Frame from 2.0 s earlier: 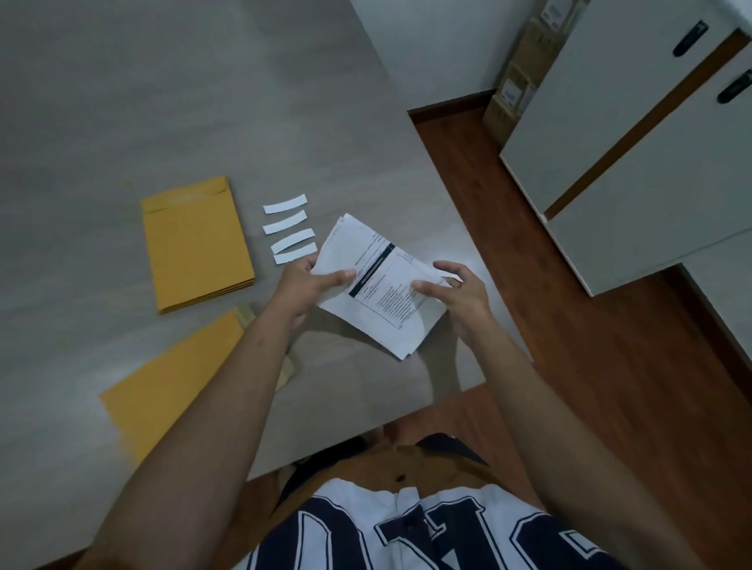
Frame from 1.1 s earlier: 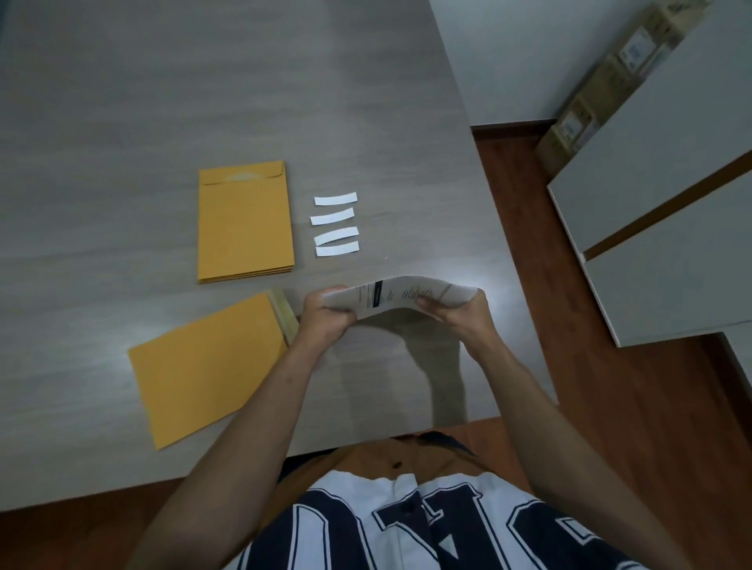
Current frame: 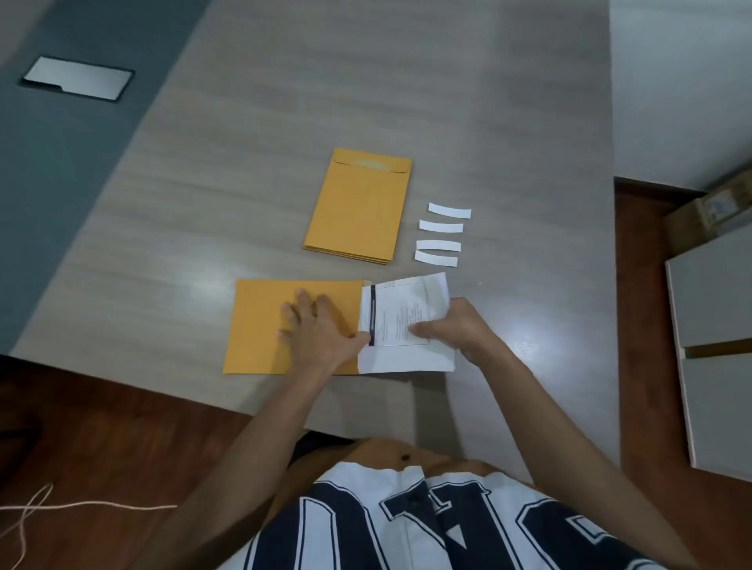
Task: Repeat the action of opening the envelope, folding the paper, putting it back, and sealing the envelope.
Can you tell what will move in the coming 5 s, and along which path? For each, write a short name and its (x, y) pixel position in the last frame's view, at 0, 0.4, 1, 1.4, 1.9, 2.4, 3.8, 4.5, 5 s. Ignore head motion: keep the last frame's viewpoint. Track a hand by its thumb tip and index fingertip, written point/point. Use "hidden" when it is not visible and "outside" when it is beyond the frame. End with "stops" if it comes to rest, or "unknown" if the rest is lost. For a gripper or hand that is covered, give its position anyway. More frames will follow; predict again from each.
folded white printed paper: (397, 324) (387, 322) (386, 320) (382, 318) hidden hidden hidden hidden hidden
yellow envelope: (296, 327) (298, 327) (278, 313) (273, 299) (265, 303) (267, 321) (260, 354) stops
left hand: (366, 336)/(320, 297) (354, 374)/(344, 277) (349, 371)/(365, 273) (351, 365)/(368, 267) (352, 367)/(368, 268) (321, 329)/(321, 290) (306, 335)/(316, 291) (326, 346)/(341, 312) (308, 324)/(319, 291)
right hand: (412, 334)/(420, 321) (401, 320)/(405, 311) (390, 318)/(400, 310) (376, 314)/(383, 313) (355, 319)/(351, 323) (361, 305)/(388, 288) (340, 362)/(361, 337) (350, 370)/(369, 347) (363, 352)/(369, 351)

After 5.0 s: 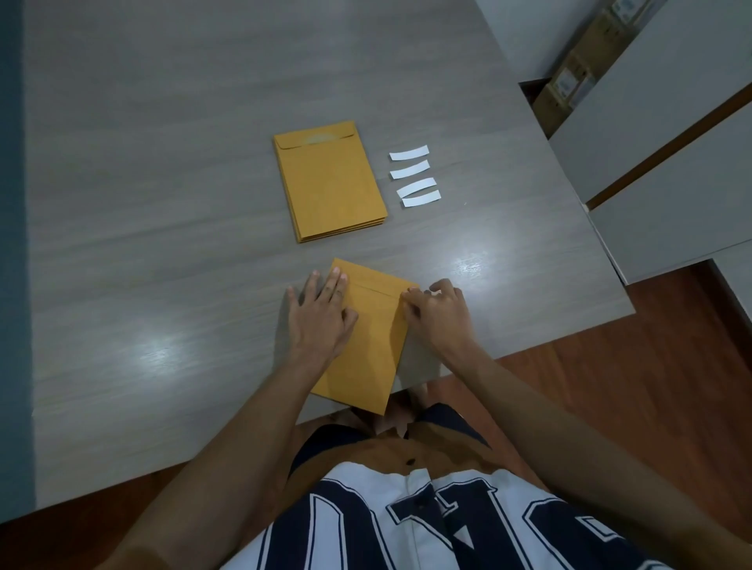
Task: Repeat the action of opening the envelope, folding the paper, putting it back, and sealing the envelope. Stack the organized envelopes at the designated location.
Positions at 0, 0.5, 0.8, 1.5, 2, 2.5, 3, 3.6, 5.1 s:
yellow envelope: (358, 334) (348, 337) (344, 307) (331, 178) (330, 185) (332, 227) (335, 257) (332, 265) (373, 286)
stack of yellow envelopes: (329, 180) (329, 180) (329, 180) (331, 192) (332, 200) (334, 237) (336, 255) (333, 263) (372, 284)
left hand: (350, 305)/(340, 272) (346, 288)/(313, 256) (329, 245)/(314, 244) (295, 134)/(276, 131) (298, 129)/(290, 143) (306, 185)/(293, 181) (320, 251)/(304, 236) (310, 217)/(294, 212) (363, 239)/(343, 228)
right hand: (411, 303)/(413, 300) (371, 293)/(390, 277) (358, 255)/(381, 239) (328, 125)/(353, 112) (322, 129)/(354, 130) (335, 168)/(356, 164) (353, 231)/(371, 218) (339, 207)/(355, 195) (379, 223)/(384, 221)

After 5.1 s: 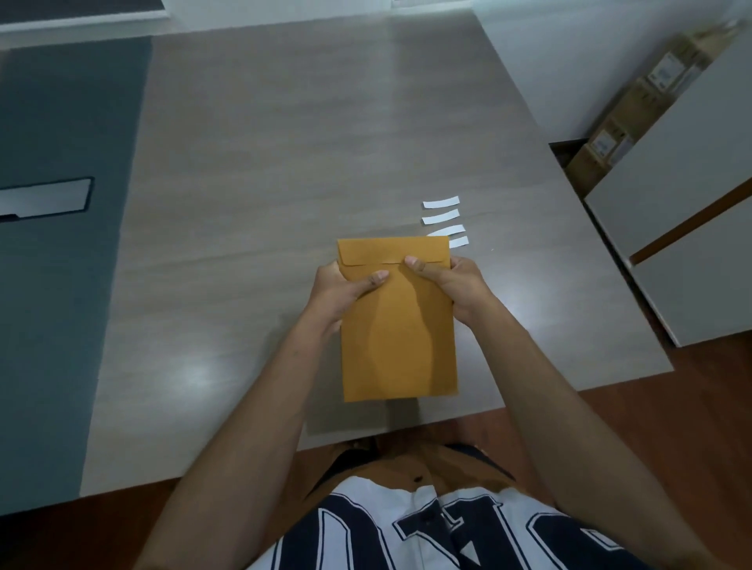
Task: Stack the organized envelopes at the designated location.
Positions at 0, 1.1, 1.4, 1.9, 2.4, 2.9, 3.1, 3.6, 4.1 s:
yellow envelope: (397, 317) outside outside outside outside outside outside outside outside
stack of yellow envelopes: (397, 317) outside outside outside outside outside outside outside outside
left hand: (391, 274)/(374, 263) outside outside outside outside outside outside outside outside
right hand: (406, 260)/(412, 259) outside outside outside outside outside outside outside outside

